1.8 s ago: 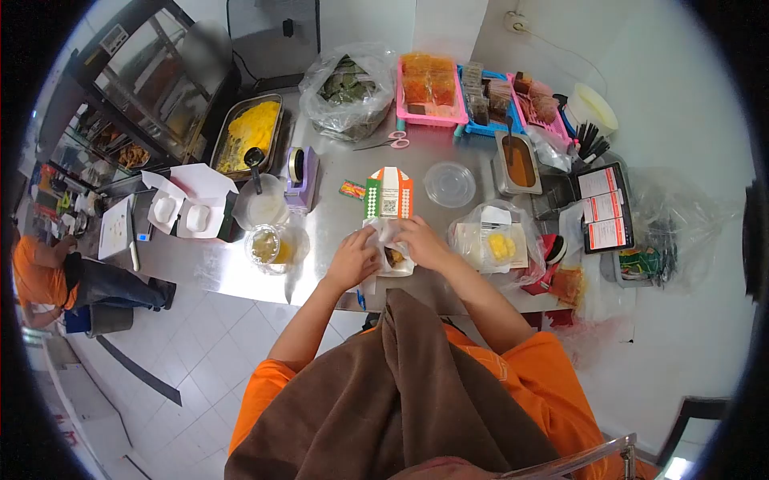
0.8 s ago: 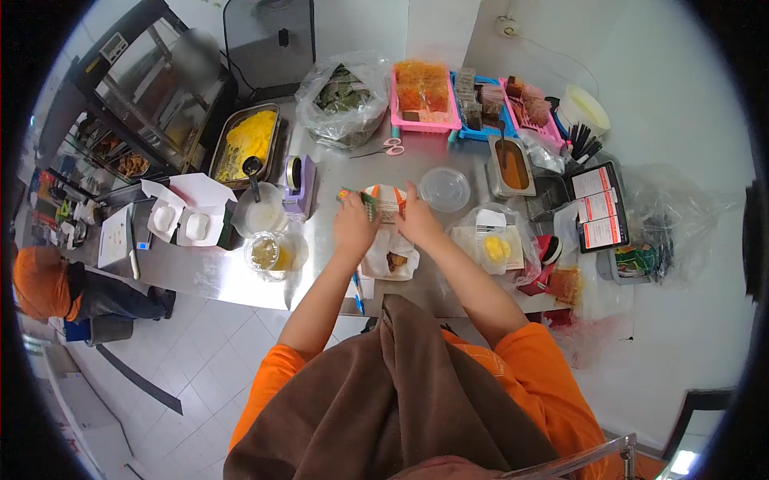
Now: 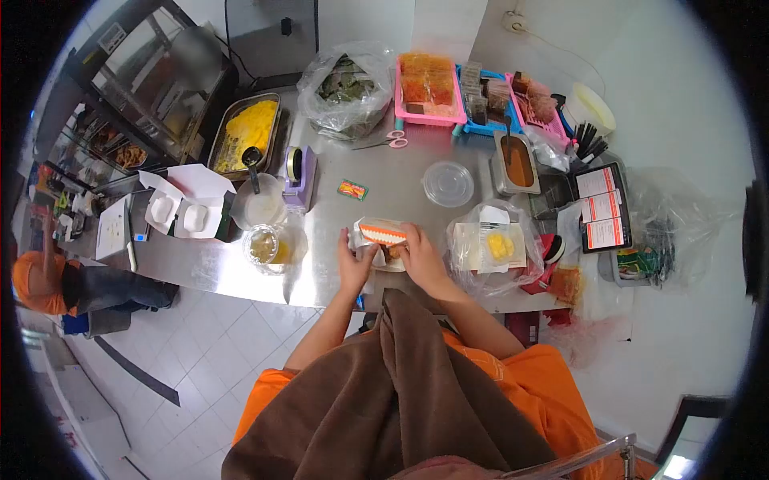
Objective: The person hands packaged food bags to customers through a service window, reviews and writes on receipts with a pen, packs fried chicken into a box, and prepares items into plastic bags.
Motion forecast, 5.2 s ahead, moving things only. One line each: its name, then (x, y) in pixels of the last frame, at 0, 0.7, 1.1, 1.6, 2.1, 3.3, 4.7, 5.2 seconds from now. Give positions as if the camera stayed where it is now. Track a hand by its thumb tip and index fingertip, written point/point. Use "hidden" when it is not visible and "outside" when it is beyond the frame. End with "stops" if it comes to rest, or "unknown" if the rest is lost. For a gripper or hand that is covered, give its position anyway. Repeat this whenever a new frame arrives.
printed cardboard takeaway food box: (383, 242) (391, 224) (392, 219) (390, 229) (387, 241) (394, 242) (331, 263) (364, 267)
white paper order receipt: (366, 284) (366, 284) (366, 284) (366, 284) (366, 284) (366, 284) (343, 292) (442, 292)
left hand: (369, 245)/(347, 229) (372, 233)/(363, 216) (377, 238)/(375, 225) (358, 208)/(356, 187) (373, 293)/(377, 290) (389, 263)/(370, 239) (344, 282)/(331, 264) (378, 284)/(364, 264)
right hand: (401, 246)/(406, 224) (403, 188)/(416, 188) (403, 180)/(416, 178) (415, 203)/(412, 187) (412, 257)/(404, 240) (403, 274)/(395, 244) (368, 272)/(385, 230) (557, 285)/(554, 284)

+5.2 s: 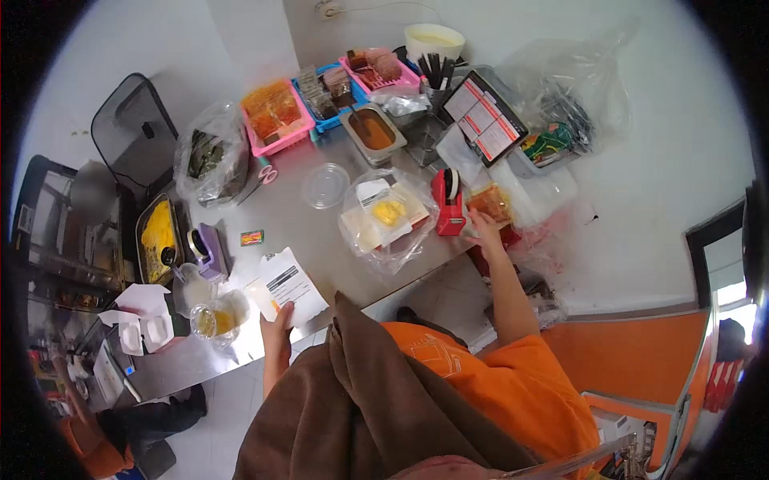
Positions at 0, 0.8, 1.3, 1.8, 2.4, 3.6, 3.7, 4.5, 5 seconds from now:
printed cardboard takeaway food box: (274, 296) (292, 291) (291, 285) (283, 287) (304, 279) (315, 295) (310, 288) (279, 298) (297, 294)
white paper order receipt: (290, 286) (318, 277) (313, 272) (305, 278) (326, 273) (289, 303) (285, 297) (292, 284) (313, 280)
left hand: (290, 305)/(276, 294) (321, 297)/(303, 290) (312, 296)/(291, 286) (306, 301)/(286, 289) (321, 299)/(298, 286) (288, 331)/(294, 309) (288, 325)/(297, 309) (291, 312)/(264, 310) (314, 297)/(306, 293)
right hand: (472, 213)/(471, 213) (459, 212)/(474, 203) (465, 230)/(480, 221) (457, 228)/(477, 218) (358, 281)/(347, 244) (303, 294)/(290, 246) (305, 289)/(296, 253) (307, 286)/(279, 259) (401, 242)/(401, 225)

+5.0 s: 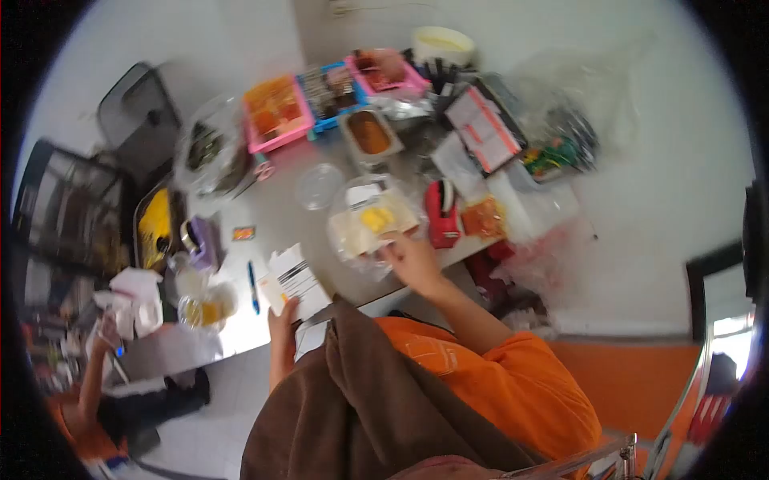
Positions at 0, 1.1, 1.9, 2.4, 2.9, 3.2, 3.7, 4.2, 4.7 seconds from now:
printed cardboard takeaway food box: (284, 292) (291, 266) (285, 273) stops
white paper order receipt: (298, 281) (288, 261) stops
clear plastic carrier bag: hidden hidden (535, 217) (430, 231) (298, 328) (250, 380) (250, 401) (242, 364) (257, 359)
left hand: (294, 299)/(289, 293) (320, 273)/(310, 264) (428, 285)/(437, 281) (399, 257)/(382, 218) (280, 357)/(284, 339) (240, 403)/(232, 369) (246, 423)/(229, 392) (240, 365)/(222, 370) (226, 378)/(231, 374)
right hand: (383, 252)/(385, 234) (567, 197)/(568, 197) (537, 227)/(559, 228) (401, 289)/(414, 260) (332, 327)/(310, 305) (285, 360)/(291, 347) (270, 375)/(278, 391) (259, 354)/(271, 356) (282, 341)/(288, 337)

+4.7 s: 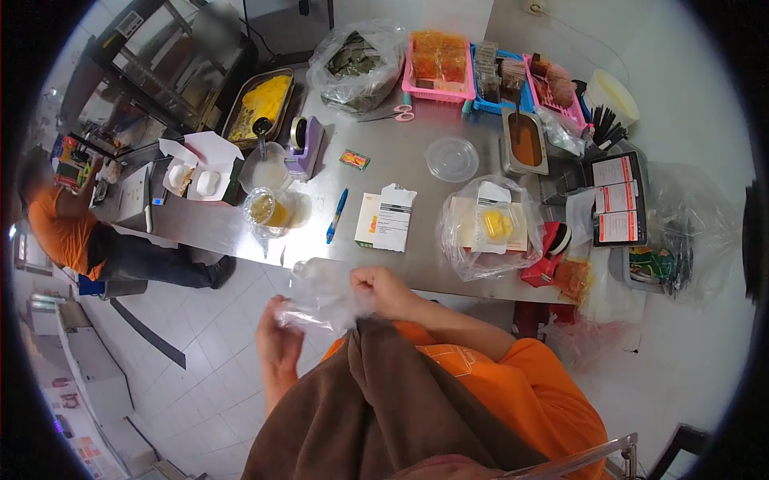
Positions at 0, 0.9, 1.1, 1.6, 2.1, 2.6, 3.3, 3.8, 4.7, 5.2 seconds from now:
printed cardboard takeaway food box: (377, 221) (377, 221) (377, 221) (377, 221) (377, 221) (404, 200) (373, 260) (368, 244) (381, 239) (381, 239)
white paper order receipt: (392, 218) (392, 218) (392, 218) (392, 218) (392, 218) (410, 190) (384, 253) (380, 240) (393, 233) (393, 233)
clear plastic carrier bag: (320, 298) (356, 294) (361, 294) (381, 308) (325, 285) (331, 271) (362, 263) (378, 240) (395, 241) (397, 238)
left hand: (273, 298)/(280, 297) (284, 364)/(276, 363) (306, 358)/(309, 347) (307, 350)/(304, 340) (259, 295)/(265, 289) (282, 278)/(280, 271) (320, 232)/(319, 238) (358, 265)/(333, 238) (377, 247)/(354, 229) (355, 234)/(342, 226)
right hand: (357, 294)/(367, 294) (435, 244)/(434, 233) (425, 258)/(428, 243) (459, 289)/(438, 285) (383, 240)/(380, 240) (389, 215)/(418, 176) (401, 243)/(409, 238) (442, 232)/(454, 203) (690, 264)/(691, 264) (728, 293)/(732, 290)

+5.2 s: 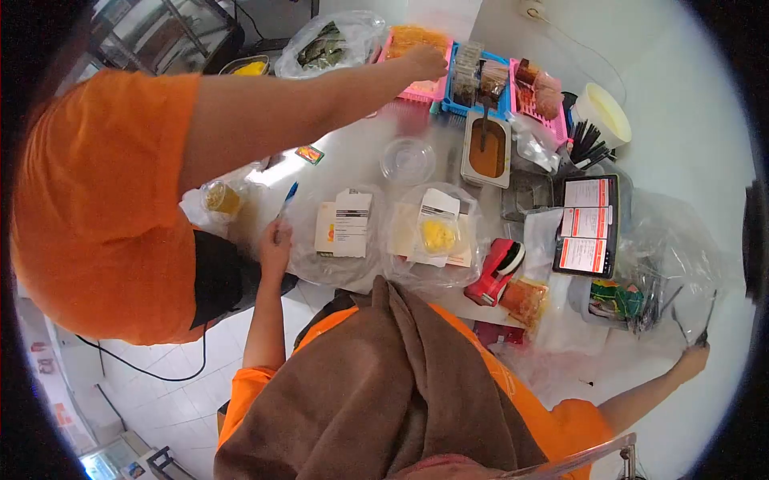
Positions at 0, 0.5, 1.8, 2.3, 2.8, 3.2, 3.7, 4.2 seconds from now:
printed cardboard takeaway food box: (338, 229) (338, 229) (338, 229) (326, 236) (332, 219) (328, 222) (365, 223) (325, 275)
white paper order receipt: (351, 223) (351, 223) (351, 223) (337, 233) hidden hidden hidden hidden
clear plastic carrier bag: (335, 238) (305, 252) (292, 255) (251, 249) (267, 225) (260, 236) (295, 248) (282, 276)
black plastic spoon: (706, 322) (310, 248) (283, 247) (254, 252) (298, 221) (297, 215) hidden hidden
left hand: (292, 231)/(283, 221) (268, 255)/(259, 249) (255, 253)/(247, 251) (201, 228)/(203, 195) (330, 263)/(306, 223) (293, 218)/(285, 207) (313, 244)/(311, 225) (302, 234)/(299, 218)
right hand: (701, 345)/(705, 342) (334, 241)/(329, 232) (313, 203)/(309, 191) (257, 201)/(259, 177) (218, 227)/(221, 194) (312, 269)/(300, 241) (338, 277)/(369, 202) (534, 178)/(537, 175)

